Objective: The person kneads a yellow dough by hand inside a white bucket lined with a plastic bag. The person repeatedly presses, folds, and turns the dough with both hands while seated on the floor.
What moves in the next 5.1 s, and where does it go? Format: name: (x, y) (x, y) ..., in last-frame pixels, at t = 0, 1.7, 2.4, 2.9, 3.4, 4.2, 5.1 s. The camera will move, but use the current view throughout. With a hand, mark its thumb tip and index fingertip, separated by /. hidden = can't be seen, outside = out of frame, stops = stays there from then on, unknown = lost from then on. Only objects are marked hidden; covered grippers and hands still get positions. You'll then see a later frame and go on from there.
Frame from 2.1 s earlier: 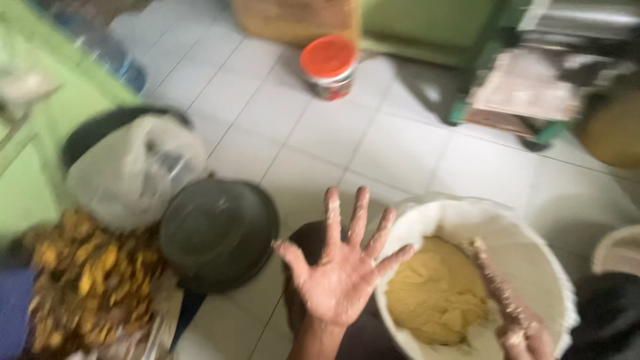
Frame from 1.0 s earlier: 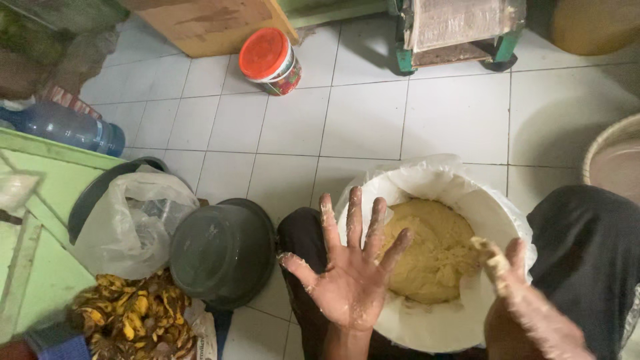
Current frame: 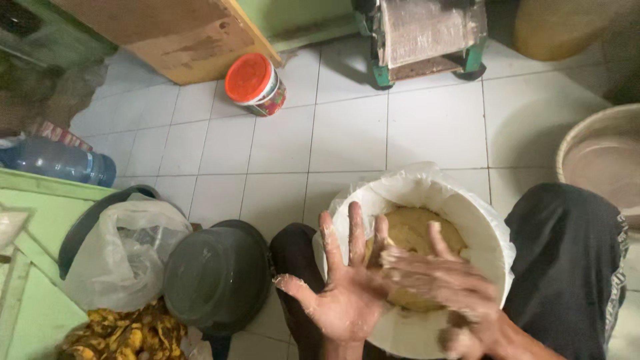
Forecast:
small lump of yellow dough: (390, 254) (348, 292) (370, 269) (359, 265) (375, 239) (378, 247) (370, 245)
left hand: (276, 286)/(327, 217) (331, 287)/(351, 208) (365, 271)/(291, 230) (390, 257)/(332, 219) (373, 264)/(372, 227) (368, 266)/(383, 227) (395, 322)/(397, 239)
right hand: (439, 345)/(405, 276) outside/(377, 306) (426, 329)/(395, 275) (406, 355)/(373, 303) (420, 330)/(388, 275) (452, 287)/(403, 253) (460, 336)/(397, 265)

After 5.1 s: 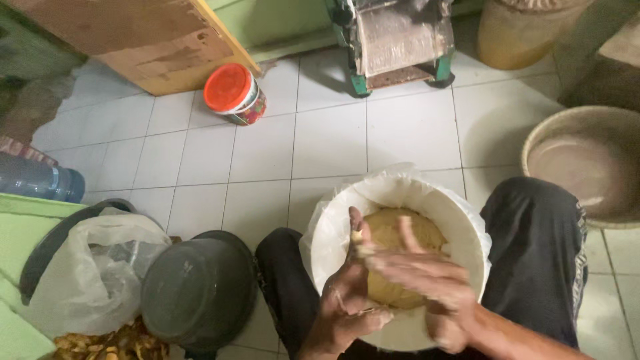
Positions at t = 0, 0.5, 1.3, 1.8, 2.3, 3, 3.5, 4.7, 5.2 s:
small lump of yellow dough: (357, 238) (355, 225) hidden hidden hidden hidden hidden hidden hidden
left hand: (386, 314)/(383, 233) (321, 302)/(369, 227) (364, 242)/(294, 232) (352, 236)/(327, 217) (364, 238)/(345, 198) (267, 344)/(271, 219) (251, 301)/(257, 221) (350, 236)/(324, 197) (345, 230)/(317, 199)
right hand: (450, 320)/(384, 257) (435, 327)/(388, 265) (426, 312)/(381, 275) (398, 286)/(382, 260) (434, 266)/(407, 254) (451, 348)/(381, 314) (468, 233)/(396, 220) (356, 283)/(350, 259) (356, 294)/(352, 258)

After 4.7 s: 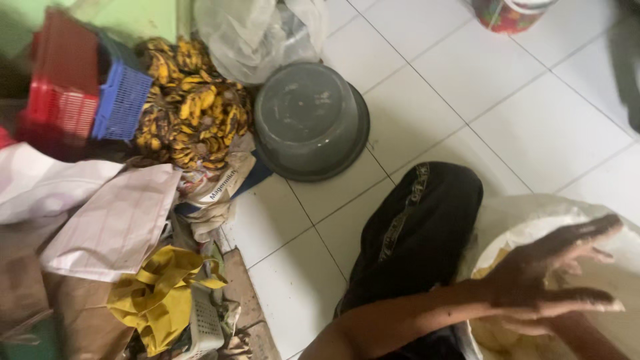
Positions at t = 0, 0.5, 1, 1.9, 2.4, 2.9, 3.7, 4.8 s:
left hand: (615, 310)/(605, 232) (616, 299)/(605, 229) (544, 253)/(609, 280) outside outside outside (610, 321)/outside (530, 268)/(580, 283)
right hand: (469, 293)/(473, 264) (471, 306)/(480, 268) outside outside outside outside outside outside

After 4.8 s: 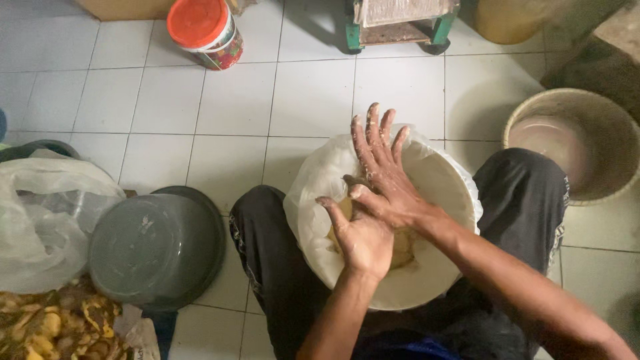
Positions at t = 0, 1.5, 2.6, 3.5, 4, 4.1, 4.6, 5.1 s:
left hand: (321, 202)/(364, 176) (315, 291)/(325, 198) (327, 215)/(349, 178) (333, 241)/(344, 195) (324, 291)/(308, 214) (341, 233)/(370, 182) unknown
right hand: (331, 196)/(345, 105) (319, 341)/(299, 228) (340, 240)/(335, 156) (334, 277)/(316, 195) (325, 250)/(317, 174) (328, 258)/(314, 186) (334, 248)/(325, 181) (322, 270)/(305, 200)

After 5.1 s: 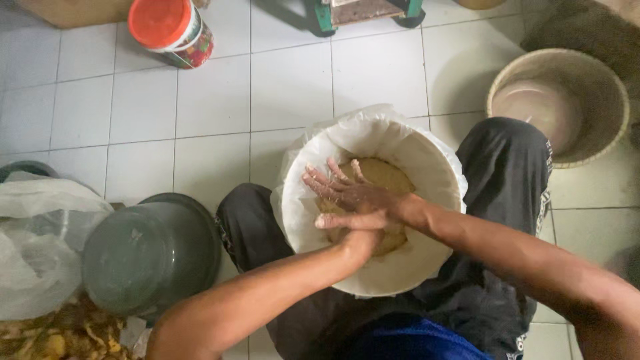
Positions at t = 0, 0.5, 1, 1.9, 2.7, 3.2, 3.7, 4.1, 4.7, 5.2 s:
right hand: (303, 254)/(282, 185) (320, 237)/(311, 159) (319, 270)/(307, 182) (321, 227)/(318, 148) (327, 184)/(337, 130) (368, 167)/(419, 167) (379, 176)/(427, 188) (339, 184)/(386, 163) (379, 178)/(407, 143) (418, 162)/(370, 117)

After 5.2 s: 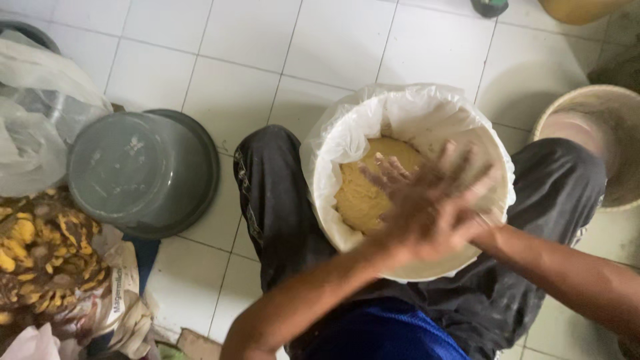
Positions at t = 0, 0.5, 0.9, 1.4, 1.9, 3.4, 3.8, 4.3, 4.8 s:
left hand: (495, 218)/(501, 167) (510, 234)/(512, 173) (505, 213)/(499, 144) (490, 217)/(486, 159) (493, 245)/(504, 194) (373, 186)/(414, 175) (343, 169)/(406, 144) (348, 186)/(403, 168) (356, 196)/(372, 165)
right hand: (497, 153)/(463, 88) (473, 145)/(410, 108) (470, 157)/(406, 124) (460, 158)/(396, 125) (453, 177)/(389, 162) (442, 215)/(472, 89) (390, 237)/(397, 103) (348, 204)/(347, 109) (356, 225)/(348, 142)

